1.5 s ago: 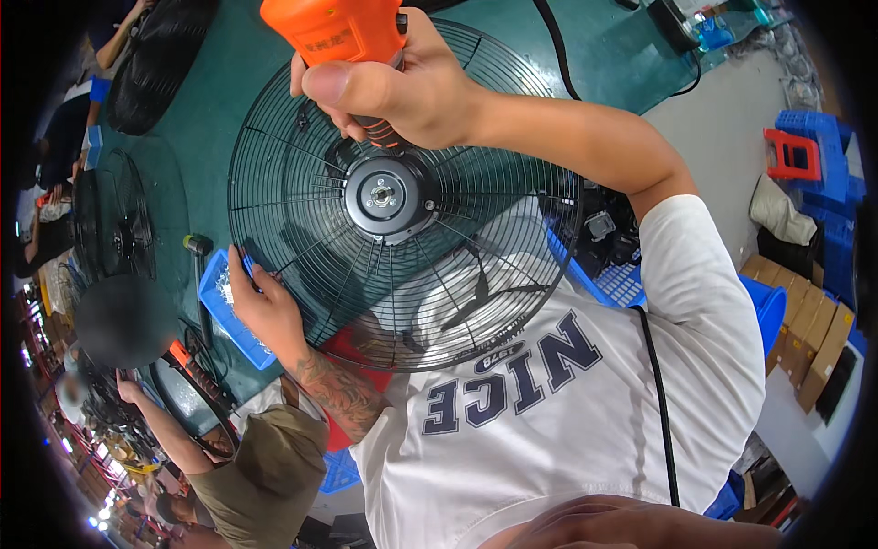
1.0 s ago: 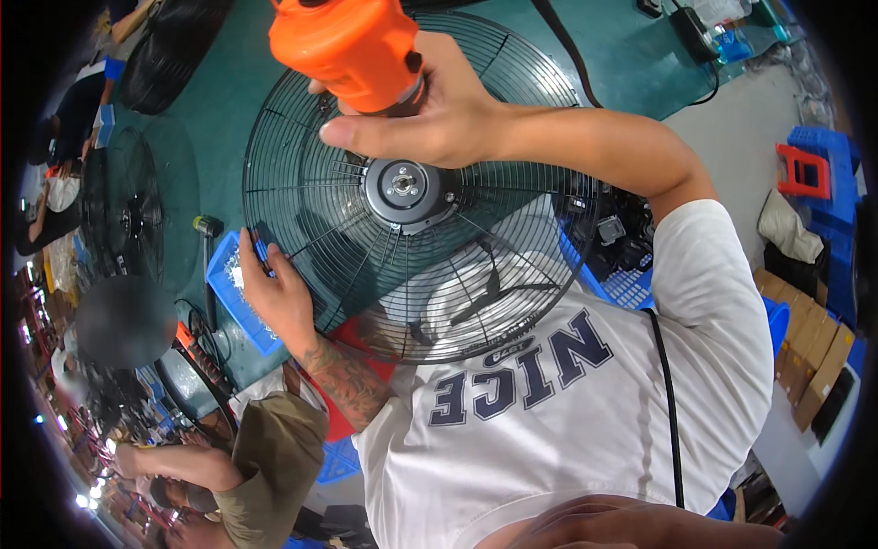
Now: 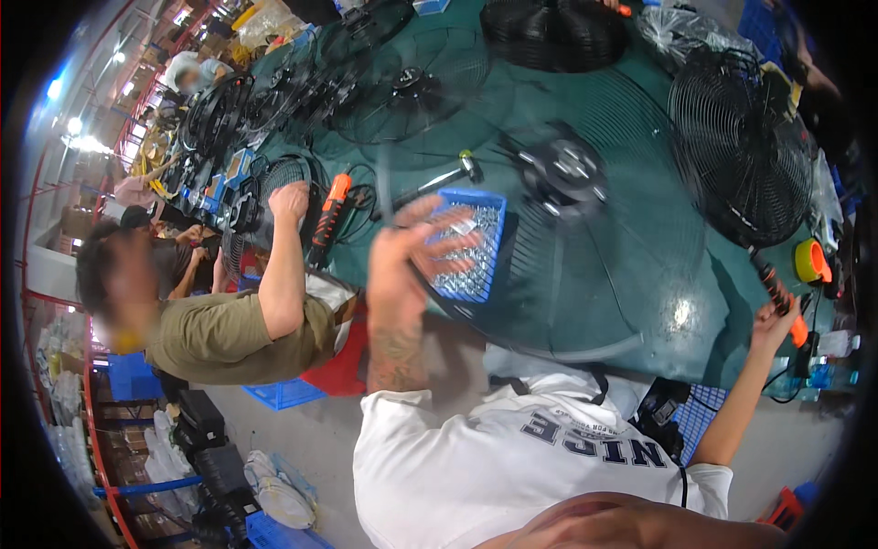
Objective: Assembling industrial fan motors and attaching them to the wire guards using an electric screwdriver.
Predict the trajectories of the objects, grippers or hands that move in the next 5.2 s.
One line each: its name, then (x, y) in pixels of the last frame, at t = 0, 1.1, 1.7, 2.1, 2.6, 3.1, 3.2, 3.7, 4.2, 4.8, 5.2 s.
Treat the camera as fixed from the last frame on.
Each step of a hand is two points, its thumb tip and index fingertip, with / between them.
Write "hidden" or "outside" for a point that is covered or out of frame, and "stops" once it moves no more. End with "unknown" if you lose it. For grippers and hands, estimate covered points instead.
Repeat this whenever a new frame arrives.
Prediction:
orange and black electric screwdriver: (779, 295) (752, 303) (754, 308) (755, 305) (746, 308) stops
wire fan guard with motor attached: (556, 178) (333, 64) (341, 61) (343, 51) hidden hidden hidden hidden hidden hidden hidden
black fan motor with handle: hidden hidden hidden hidden hidden hidden hidden (626, 399) (628, 403) (717, 427) (673, 349)
left hand: (416, 229)/(433, 203) (307, 100)/(313, 100) (299, 95)/(302, 107) (355, 72)/(331, 56) (665, 320)/(686, 301) (684, 386)/(715, 364) (679, 385)/(711, 364) (682, 384)/(721, 360) (687, 385)/(722, 363) (661, 432)/(713, 386) (626, 359)/(631, 304)
right hand: (796, 291)/(783, 286) (772, 312)/(748, 321) (769, 315)/(746, 324) (754, 302)/(732, 309) (748, 396)/(732, 383) (602, 404)/(594, 425) (593, 389)/(591, 412) (617, 371)/(612, 392) (612, 390)/(604, 388) (726, 428)/(711, 451) (692, 296)/(678, 286)

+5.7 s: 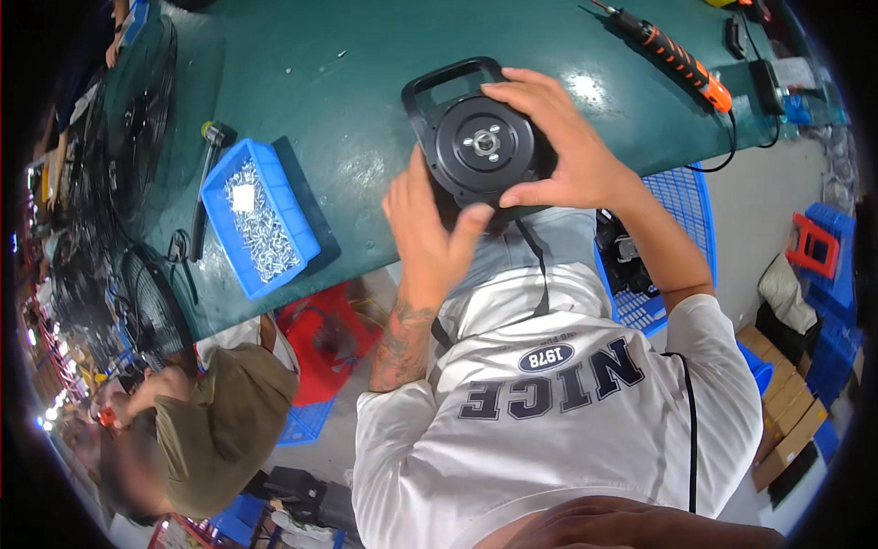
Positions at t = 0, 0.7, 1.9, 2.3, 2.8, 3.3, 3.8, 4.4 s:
round black wire fan guard: hidden hidden hidden hidden (467, 111) (477, 157) stops
left hand: (496, 204)/(413, 146) (500, 209)/(420, 155) (500, 203)/(421, 148) (430, 184)/(350, 136) (263, 273)/(301, 212) (281, 251)/(328, 210) (310, 257)/(290, 224) (315, 263)/(292, 228)

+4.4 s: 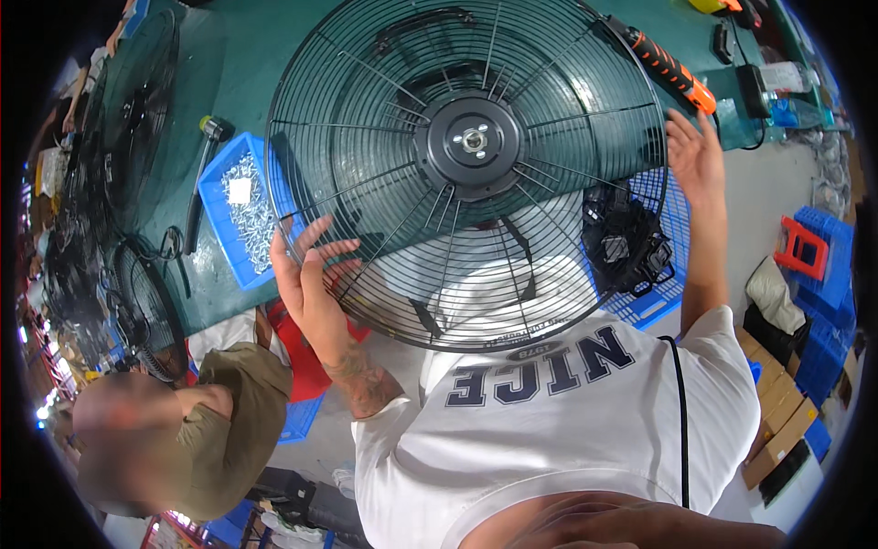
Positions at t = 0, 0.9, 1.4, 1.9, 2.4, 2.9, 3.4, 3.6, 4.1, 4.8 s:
orange and black electric screwdriver: (665, 66) (681, 72) (715, 13) (732, 26) (732, 48) (740, 56) (826, 115) hidden hidden (839, 380)
left hand: (310, 253)/(288, 219) (285, 231)/(275, 212) (251, 219)/(255, 218) (224, 216)/(236, 220) (216, 210)/(230, 215) (233, 214)/(239, 209) (237, 218)/(246, 216) (239, 210)/(246, 207) (346, 180)/(356, 173) (553, 219)/(554, 202)
right hand: (699, 115)/(665, 111) (726, 91)/(686, 99) outside outside (662, 20)/(670, 21) (670, 26)/(679, 25) (769, 61)/(768, 53) unknown

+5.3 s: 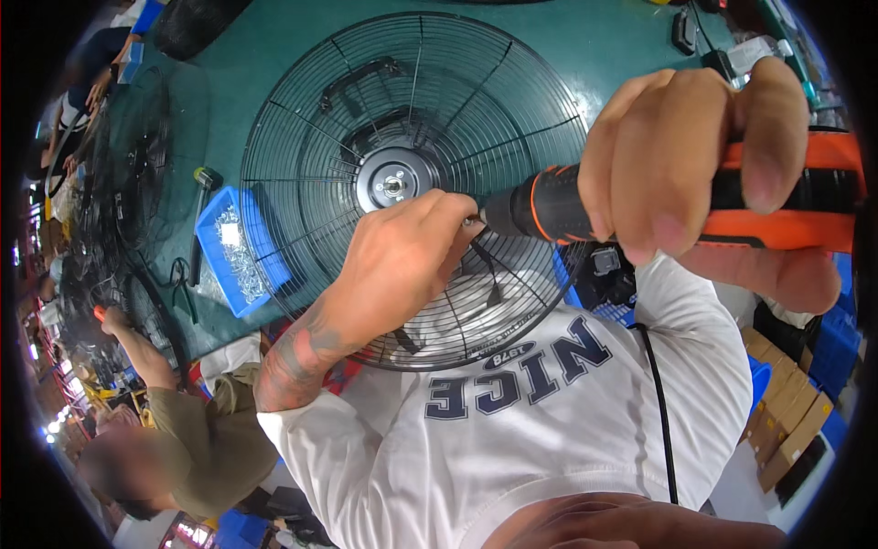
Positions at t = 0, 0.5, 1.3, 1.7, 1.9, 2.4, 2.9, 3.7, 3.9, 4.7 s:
orange and black electric screwdriver: (679, 199) (676, 157) (440, 21) (374, 63) (384, 56) (399, 60) (401, 69) (397, 76) (394, 85) (401, 26)
left hand: (471, 232)/(468, 217) (488, 224)/(481, 204) (213, 259)/(218, 242) (242, 236)/(250, 220) (257, 229)/(260, 214) (263, 235)/(265, 220) (261, 236)/(264, 222) (259, 235)/(262, 220) (259, 235)/(263, 221) (229, 254)/(231, 225)
right hand: (783, 339)/(775, 225) (786, 275)/(749, 151) (380, 3)/(388, 18) (303, 58)/(319, 27) (368, 80)/(345, 50) (480, 21)/(372, 33) (498, 44)/(374, 50) (515, 54)/(358, 59) (506, 82)/(362, 75) outside

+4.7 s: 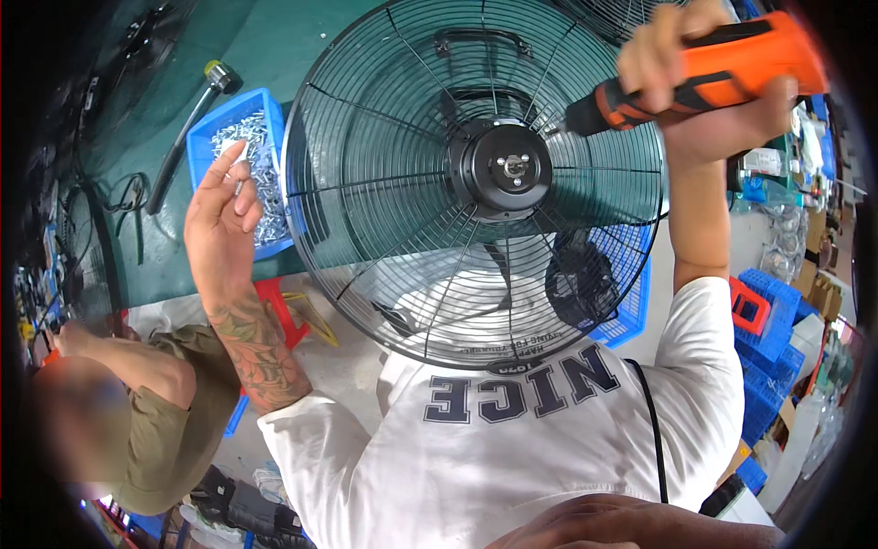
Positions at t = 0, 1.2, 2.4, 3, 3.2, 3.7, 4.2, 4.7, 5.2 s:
orange and black electric screwdriver: (693, 77) (714, 319) (655, 242) (579, 44) (569, 41) (561, 49) (570, 39) (712, 82) (724, 339)
left hand: (231, 176)/(241, 139) (509, 261)/(497, 244) (474, 249)/(446, 234) (210, 179)/(233, 144) (227, 172)/(250, 149) (285, 164)/(284, 151) (274, 178)/(281, 151) (405, 217)/(391, 209) (486, 253)/(477, 237)
right hand: (807, 123)/(707, 32) (783, 456)/(818, 412) (837, 369)/(805, 229) outside (711, 21)/outside (728, 67)/(520, 4) (618, 49)/(493, 13) (805, 170)/(594, 17) (774, 477)/(793, 431)

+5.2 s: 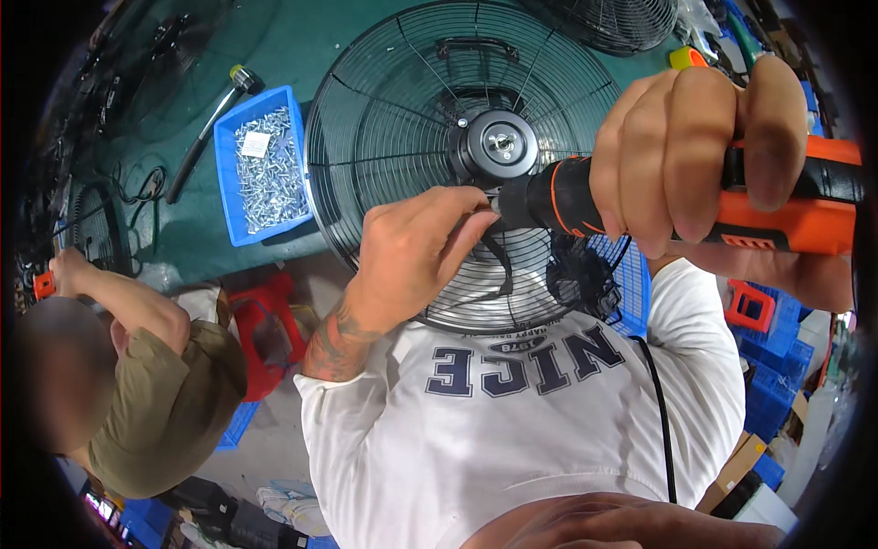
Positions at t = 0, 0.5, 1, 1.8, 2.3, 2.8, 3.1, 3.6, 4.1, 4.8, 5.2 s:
orange and black electric screwdriver: (686, 196) (623, 150) (551, 147) (561, 144) (721, 213) (733, 230) (743, 198) (729, 184) (679, 147) (655, 165) (639, 185)
left hand: (487, 220)/(479, 204) (254, 188)/(260, 165) (274, 165)/(293, 140) (372, 158)/(373, 142) (462, 225)/(471, 206) (482, 226)/(486, 208) (485, 230)/(483, 214) (499, 222)/(491, 172) (349, 143)/(351, 125) (345, 156)/(346, 144) (341, 159)/(342, 147)
right hand: (800, 352)/(774, 220) (782, 267)/(624, 98) (621, 226)/(518, 132) (609, 233)/(506, 129) (757, 338)/(660, 200) (759, 340)/(685, 213) (783, 287)/(683, 162) (819, 268)/(731, 135) (720, 187)/(635, 116) (650, 220)/(590, 149) (611, 230)/(582, 170)

